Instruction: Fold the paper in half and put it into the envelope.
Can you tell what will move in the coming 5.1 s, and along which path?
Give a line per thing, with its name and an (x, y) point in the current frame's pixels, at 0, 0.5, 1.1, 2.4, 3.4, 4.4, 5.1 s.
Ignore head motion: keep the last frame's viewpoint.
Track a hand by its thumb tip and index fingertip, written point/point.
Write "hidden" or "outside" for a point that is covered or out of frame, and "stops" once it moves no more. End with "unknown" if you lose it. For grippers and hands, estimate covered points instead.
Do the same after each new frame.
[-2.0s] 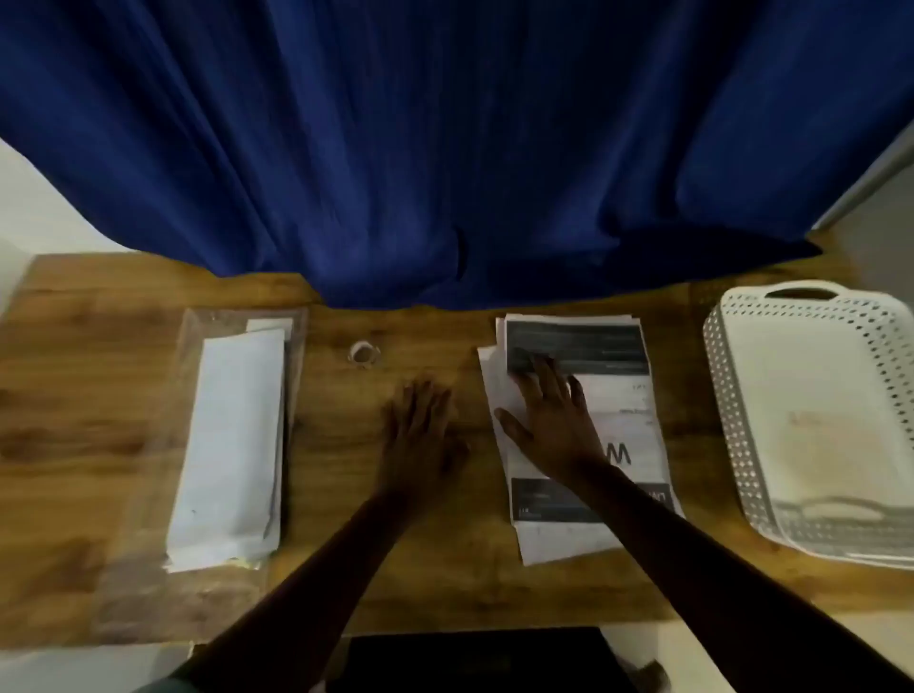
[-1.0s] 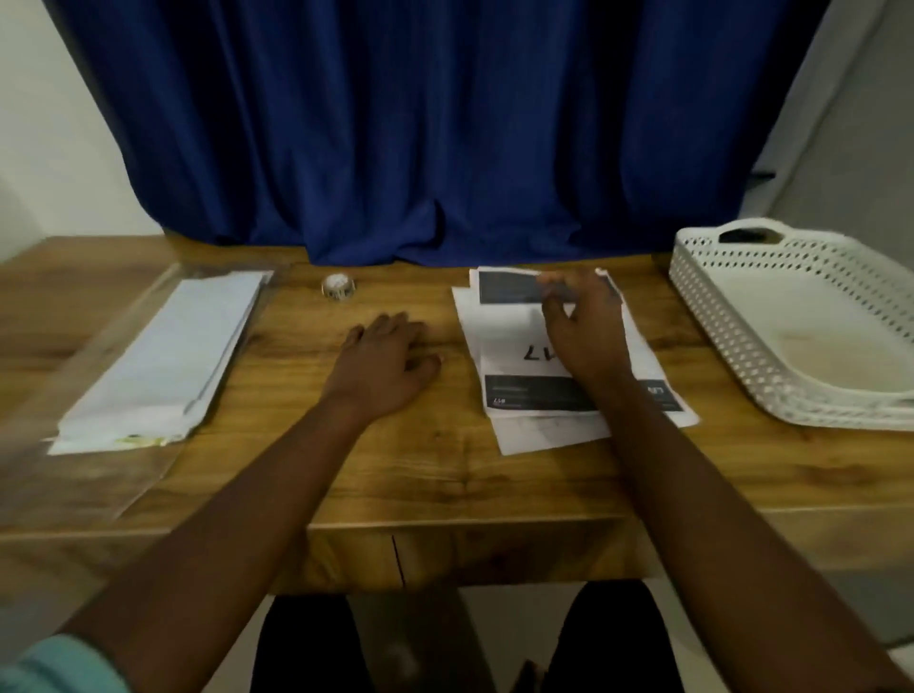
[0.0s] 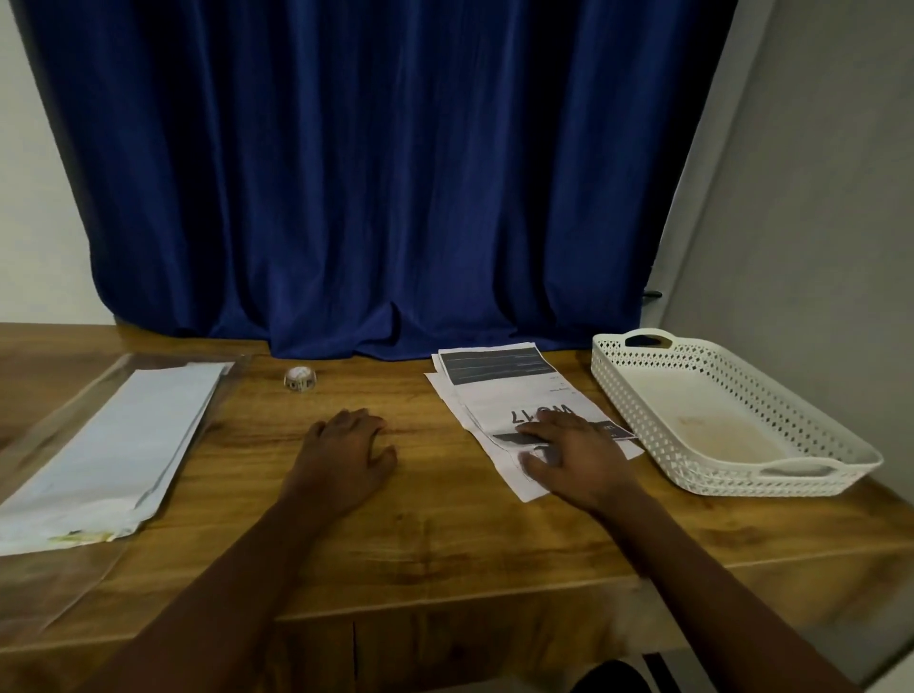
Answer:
printed WS 17 paper sheet: (523, 396) (520, 403) (387, 463) (370, 462) (383, 458) (416, 429) (372, 441)
left hand: (396, 445)/(385, 417) (395, 448)/(383, 416) (392, 468)/(381, 418) (335, 440)/(299, 408) (355, 479)/(330, 432) (405, 428)/(397, 388) (293, 321)/(310, 319)
right hand: (521, 453)/(522, 422) (531, 452)/(512, 437) (474, 491)/(443, 498) (404, 417)/(421, 391) (449, 422)/(478, 396) (504, 353)/(474, 373) (401, 443)/(387, 427)

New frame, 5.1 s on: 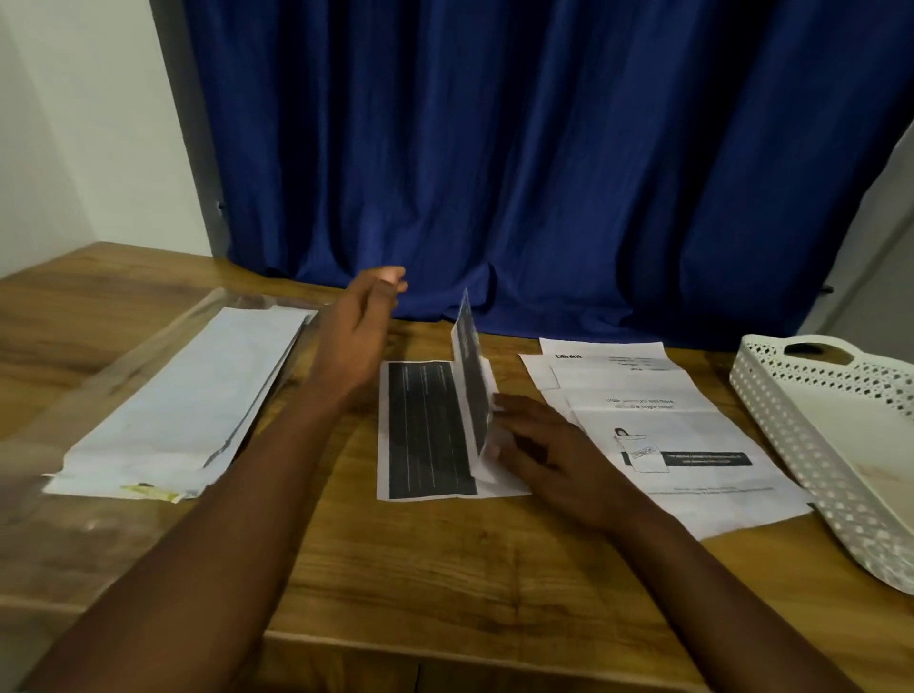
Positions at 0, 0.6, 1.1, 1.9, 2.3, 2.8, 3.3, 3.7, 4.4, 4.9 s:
printed WS 17 paper sheet: (454, 426) (474, 427) (472, 426) (464, 402) (467, 403) (475, 416) (477, 389) (479, 423) (498, 409) (493, 412)
long white envelope: (191, 391) (191, 391) (191, 391) (191, 391) (191, 391) (191, 391) (191, 391) (191, 391) (191, 391) (204, 407)
left hand: (384, 278)/(401, 276) (465, 405)/(458, 375) (454, 394)/(430, 359) (412, 332)/(434, 322) (452, 396)/(459, 367) (470, 398)/(469, 376) (439, 346)/(433, 349) (443, 361)/(448, 363) (358, 330)/(333, 301) (242, 376)/(207, 384)
right hand: (494, 445)/(477, 418) (505, 397)/(486, 368) (476, 409)/(512, 365) (502, 391)/(488, 377) (482, 403)/(479, 399) (474, 397)/(474, 369) (517, 358)/(520, 381) (474, 400)/(477, 382) (501, 387)/(492, 381) (494, 390)/(485, 382)

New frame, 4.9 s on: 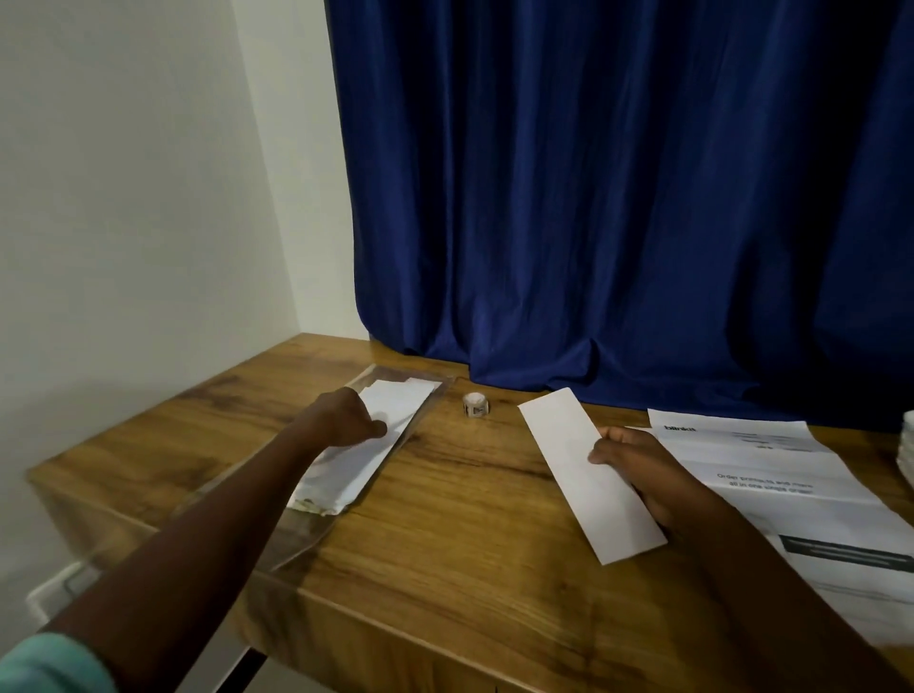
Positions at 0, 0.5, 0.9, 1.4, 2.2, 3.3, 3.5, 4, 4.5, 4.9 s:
printed WS 17 paper sheet: (588, 474) (590, 458) (629, 449) (654, 466) (583, 370) (613, 393) (604, 400) (610, 417) (613, 428) (601, 392)
long white envelope: (357, 447) (392, 301) (541, 291) (593, 343) (527, 364) (447, 348) (459, 349) (508, 355) (489, 359) (503, 362)
left hand: (383, 427)/(360, 433) (370, 300)/(370, 300) (532, 342)/(528, 326) (578, 383)/(571, 368) (541, 338)/(559, 351) (453, 314)/(441, 344) (468, 311)/(453, 343) (546, 341)/(481, 348) (519, 344)/(459, 359) (522, 337)/(507, 354)
right hand: (588, 453)/(580, 445) (587, 421)/(597, 382) (673, 364)/(604, 391) (642, 384)/(666, 380) (592, 411)/(582, 385) (616, 390)/(626, 357) (605, 398)/(609, 378) (596, 409)/(620, 400) (639, 466)/(651, 440) (592, 402)/(605, 397)

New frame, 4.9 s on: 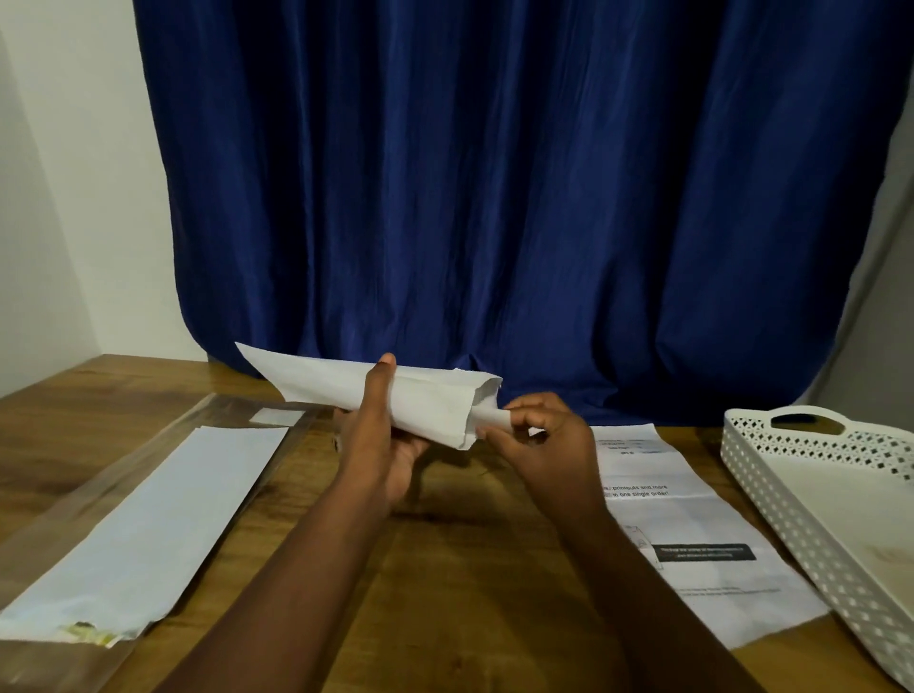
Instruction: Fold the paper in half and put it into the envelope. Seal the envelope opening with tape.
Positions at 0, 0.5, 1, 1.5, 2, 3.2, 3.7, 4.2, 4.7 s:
printed WS 17 paper sheet: (488, 419) (526, 445) (482, 397) hidden hidden hidden hidden hidden hidden
long white envelope: (378, 390) (439, 409) (427, 373) (592, 361) (493, 550) (491, 592) (478, 624) (498, 473) (503, 473)
left hand: (400, 360)/(383, 378) (453, 381)/(449, 389) (400, 341)/(431, 352) (425, 350)/(406, 373) (455, 417)/(459, 425) (472, 450)/(462, 430) (508, 488)/(503, 451) (466, 470)/(460, 447) (451, 492)/(455, 474)
right hand: (479, 430)/(492, 423) (495, 436)/(507, 421) (458, 451)/(513, 359) (651, 350)/(651, 344) (504, 430)/(499, 434) (505, 439)/(510, 435) (507, 480)/(512, 491) (590, 396)/(587, 392) (599, 467)/(582, 459)

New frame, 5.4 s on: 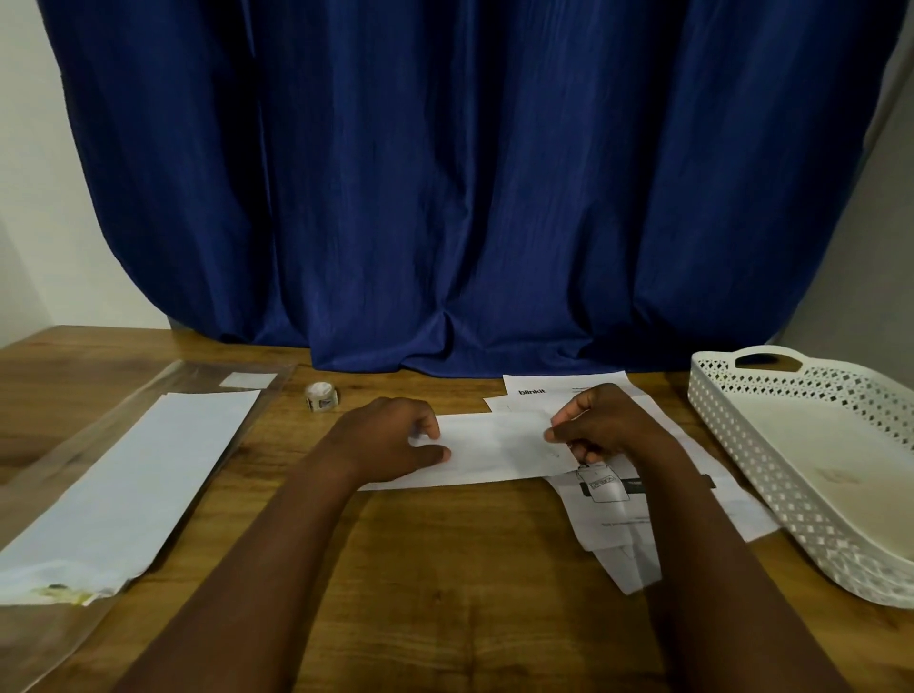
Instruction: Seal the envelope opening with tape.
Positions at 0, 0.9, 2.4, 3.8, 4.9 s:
long white envelope: (468, 449) (455, 451) (455, 451) (435, 447) (436, 456)
small tape roll: (323, 396) (325, 394) (438, 382) (324, 405) (324, 405)
small printed piece of tape: hidden hidden hidden (522, 376) (514, 444)
left hand: (451, 451)/(439, 436) (341, 405)/(316, 384) (426, 375)/(433, 372) (503, 450)/(494, 414) (499, 484)/(509, 431)
right hand: (548, 437)/(562, 432) (541, 384)/(543, 391) (458, 394)/(460, 389) (525, 374)/(533, 374) (514, 424)/(509, 430)

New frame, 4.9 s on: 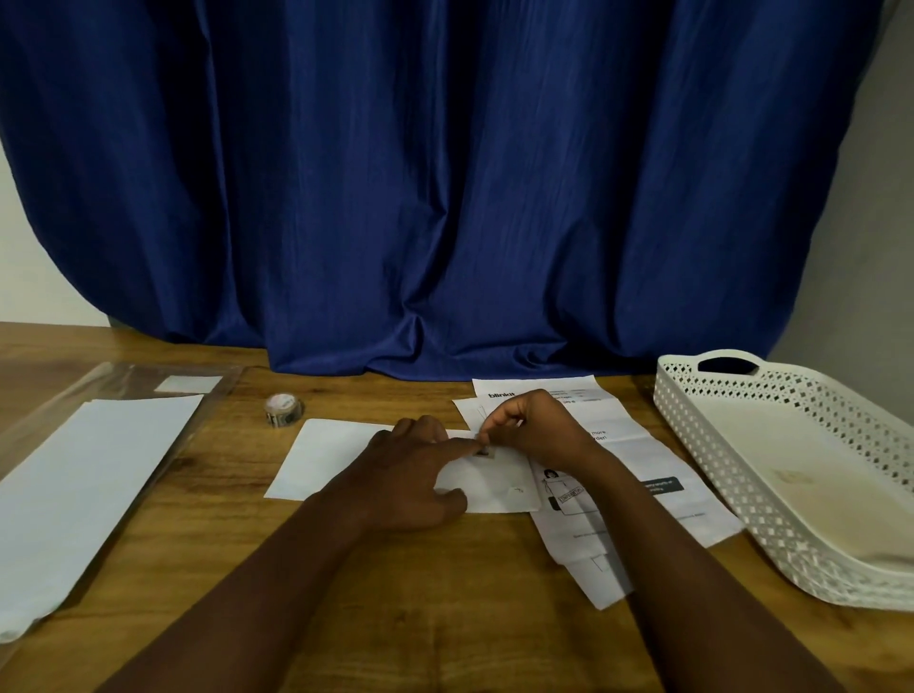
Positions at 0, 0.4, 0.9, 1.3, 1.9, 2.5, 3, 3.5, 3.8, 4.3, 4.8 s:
long white envelope: (403, 466) (404, 467) (403, 466) (405, 465) (406, 467) (406, 469) (406, 469) (420, 480) (445, 498) (470, 408) (834, 340)
small printed piece of tape: (484, 450) (485, 450) (484, 447) (484, 451) (485, 448) (483, 451) (485, 450) (488, 452) (515, 476) (551, 433) outside
left hand: (469, 492)/(480, 436) (471, 495)/(485, 443) (473, 494)/(486, 446) (474, 496)/(481, 449) (474, 495)/(480, 442) (486, 488)/(481, 434) (480, 493)/(476, 450) (445, 452)/(437, 422) (455, 445)/(462, 414) (465, 418)/(458, 359) (496, 501)/(497, 434)
right hand: (484, 429)/(479, 435) (482, 430)/(479, 439) (479, 428)/(490, 431) (468, 432)/(492, 426) (484, 423)/(499, 426) (482, 459)/(492, 430) (491, 427)/(496, 428) (489, 401)/(488, 407) (459, 434)/(456, 428) (513, 382)/(516, 393) (884, 336)/(898, 356)

